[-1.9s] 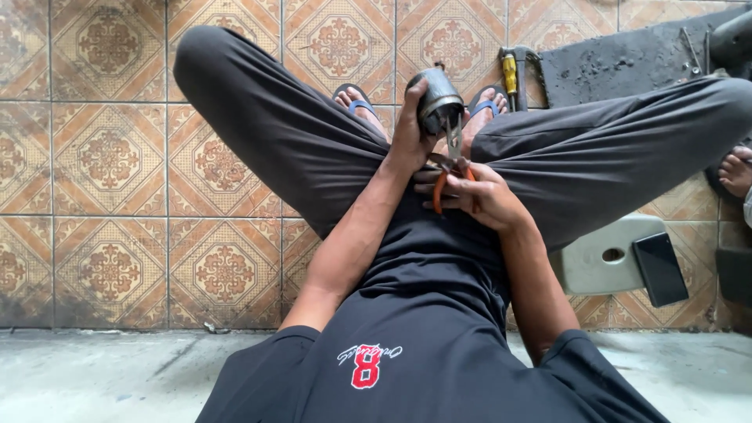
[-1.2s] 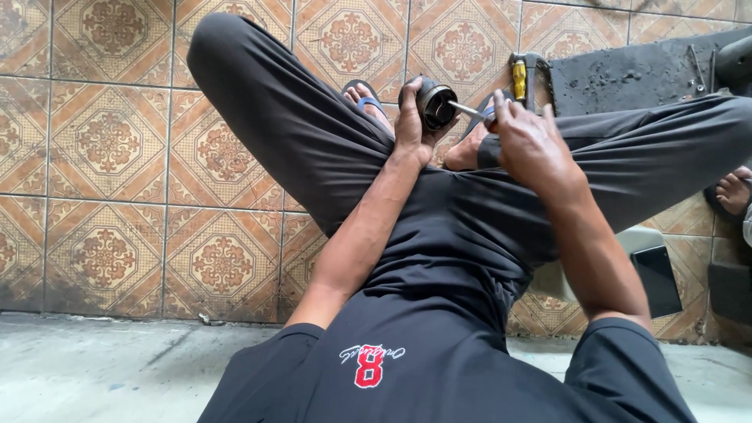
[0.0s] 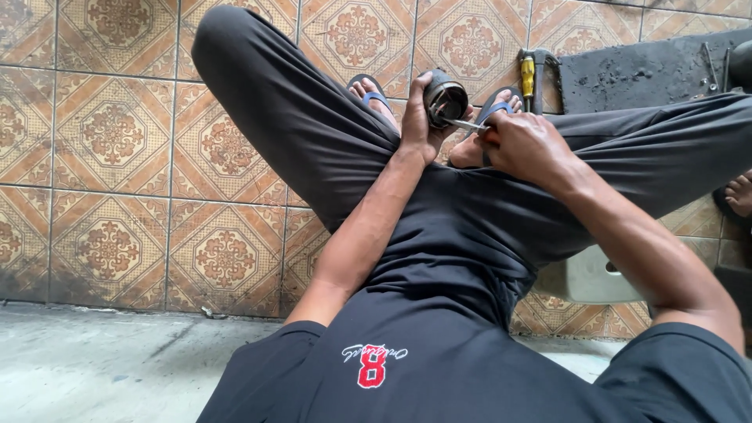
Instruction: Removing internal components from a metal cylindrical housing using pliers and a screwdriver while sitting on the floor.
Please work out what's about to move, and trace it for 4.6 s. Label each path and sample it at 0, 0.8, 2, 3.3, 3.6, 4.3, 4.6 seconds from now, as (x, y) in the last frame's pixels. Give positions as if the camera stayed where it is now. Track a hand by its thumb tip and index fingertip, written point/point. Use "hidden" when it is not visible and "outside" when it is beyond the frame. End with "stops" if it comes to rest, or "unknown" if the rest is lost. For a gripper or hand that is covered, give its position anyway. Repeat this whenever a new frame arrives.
orange-handled needle-nose pliers: (486, 130) (502, 129) (497, 120) (474, 120) (471, 119) (468, 112) (476, 111)
right hand: (491, 141)/(501, 135) (498, 149)/(500, 127) (485, 129)/(503, 134) (473, 134)/(492, 125) (472, 128)/(483, 125) (456, 116)/(478, 129) (463, 113)/(466, 125)

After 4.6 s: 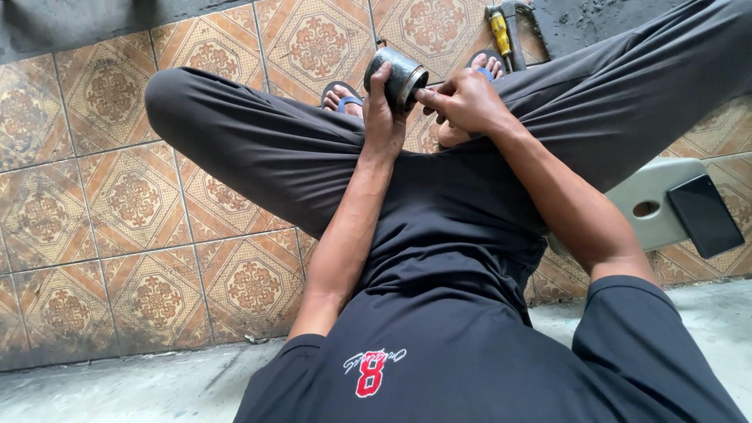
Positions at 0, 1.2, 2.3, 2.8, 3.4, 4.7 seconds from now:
dark metal cylindrical housing: (396, 79) (437, 84) (384, 83) (382, 79) stops
orange-handled needle-nose pliers: (435, 90) (486, 57) (438, 124) (426, 112) (423, 113) (420, 116)
left hand: (381, 70)/(395, 66) (439, 79)/(417, 75) (371, 69)/(376, 80) (369, 68)/(378, 73) (371, 65)/(376, 72) (350, 59)/(374, 52)
right hand: (421, 96)/(430, 107) (451, 74)/(468, 89) (446, 139)/(454, 141) (438, 129)/(430, 128) (441, 142)/(426, 127) (425, 128)/(420, 127)

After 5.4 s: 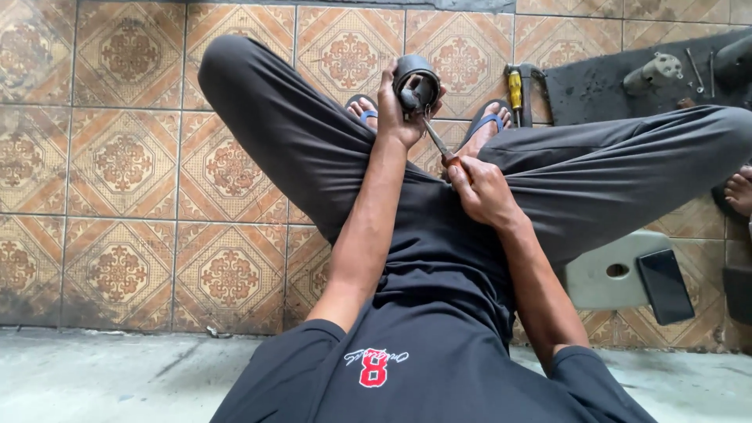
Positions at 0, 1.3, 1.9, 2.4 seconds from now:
dark metal cylindrical housing: (416, 85) (394, 74) stops
orange-handled needle-nose pliers: (448, 157) (460, 152) (451, 142) (481, 166)
left hand: (390, 62)/(423, 68) (368, 69)/(390, 56) (366, 68)/(402, 55) (361, 71)/(405, 59)
right hand: (453, 170)/(454, 173) (463, 165)/(464, 166) (461, 151)/(446, 160) (497, 170)/(493, 184)

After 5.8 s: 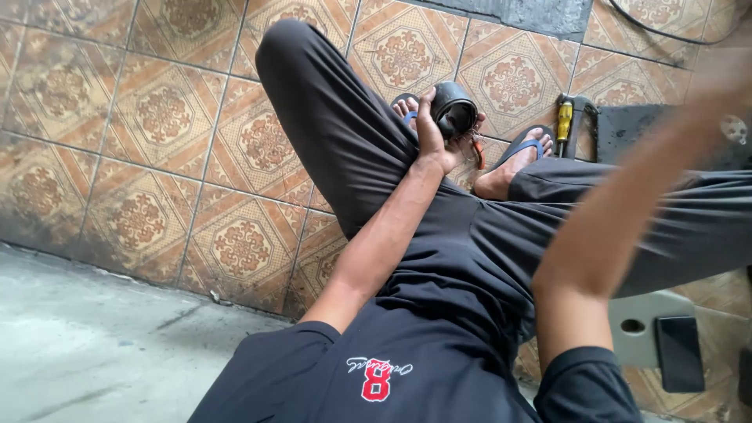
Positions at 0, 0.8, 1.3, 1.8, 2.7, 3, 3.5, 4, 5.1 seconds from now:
dark metal cylindrical housing: (452, 109) (461, 106) (463, 113) (462, 111) (430, 115) (436, 120) (437, 122) stops
orange-handled needle-nose pliers: (477, 149) hidden hidden (552, 72) (478, 196) (479, 195) (492, 202) (484, 197) (487, 192)
left hand: (429, 91)/(459, 97) (443, 81)/(465, 100) (447, 91)/(444, 100) (442, 96)/(461, 89) (414, 103)/(391, 119) (420, 104)/(426, 104) (420, 109)/(435, 104) (425, 110)/(452, 104) (423, 108)/(451, 105)
right hand: (707, 34)/(745, 12) (485, 125)/(498, 126) (482, 141)/(510, 130) (547, 102)/(549, 72) (486, 211)/(487, 235) (495, 207)/(498, 235) (491, 225)/(501, 231) (485, 219)/(485, 225) (487, 212)/(489, 217)

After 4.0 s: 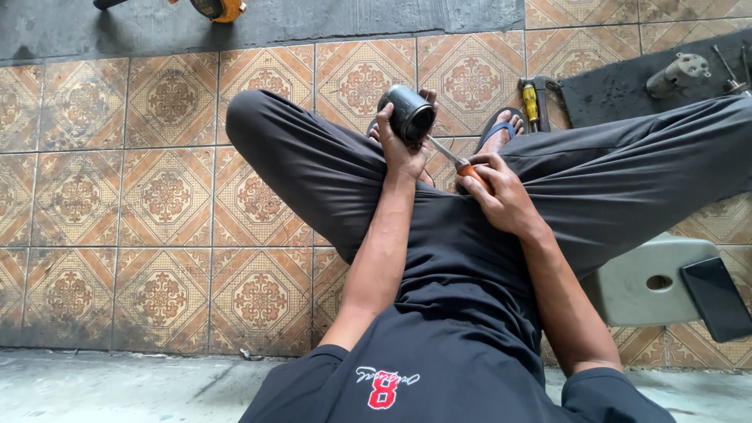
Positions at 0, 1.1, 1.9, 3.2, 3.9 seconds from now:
dark metal cylindrical housing: (407, 114) (405, 114) (424, 113) (437, 127) (433, 127)
orange-handled needle-nose pliers: (463, 167) (465, 162) (562, 176) (490, 177) (490, 180)
left hand: (386, 103)/(410, 93) (383, 102)/(409, 93) (398, 111)/(425, 89) (403, 112)/(443, 112) (401, 112)/(442, 105)
right hand: (463, 181)/(466, 188) (463, 174)/(468, 180) (589, 206)/(556, 171) (481, 187)/(484, 181) (482, 191)/(487, 186)

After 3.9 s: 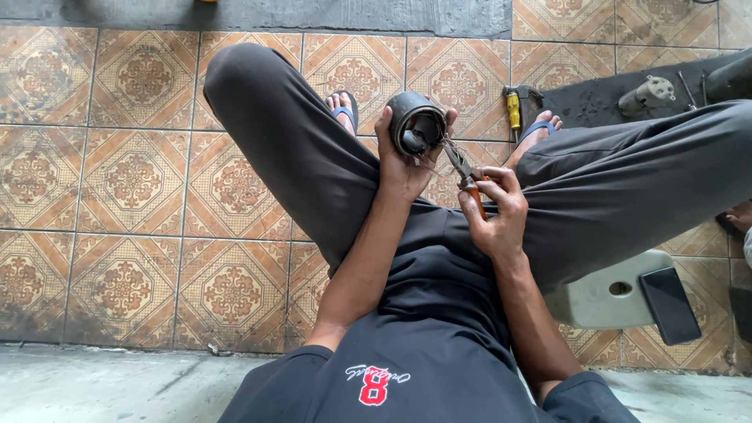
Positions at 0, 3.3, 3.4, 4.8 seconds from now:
dark metal cylindrical housing: (416, 123) (425, 135) (433, 136) (429, 124)
orange-handled needle-nose pliers: (469, 181) hidden hidden (454, 173)
left hand: (385, 106)/(426, 102) (394, 108)/(419, 123) (399, 108)/(425, 116) (416, 111)/(425, 126)
right hand: (461, 191)/(467, 187) (743, 388)/(742, 370) (722, 368)/(719, 346) (474, 171)/(460, 181)

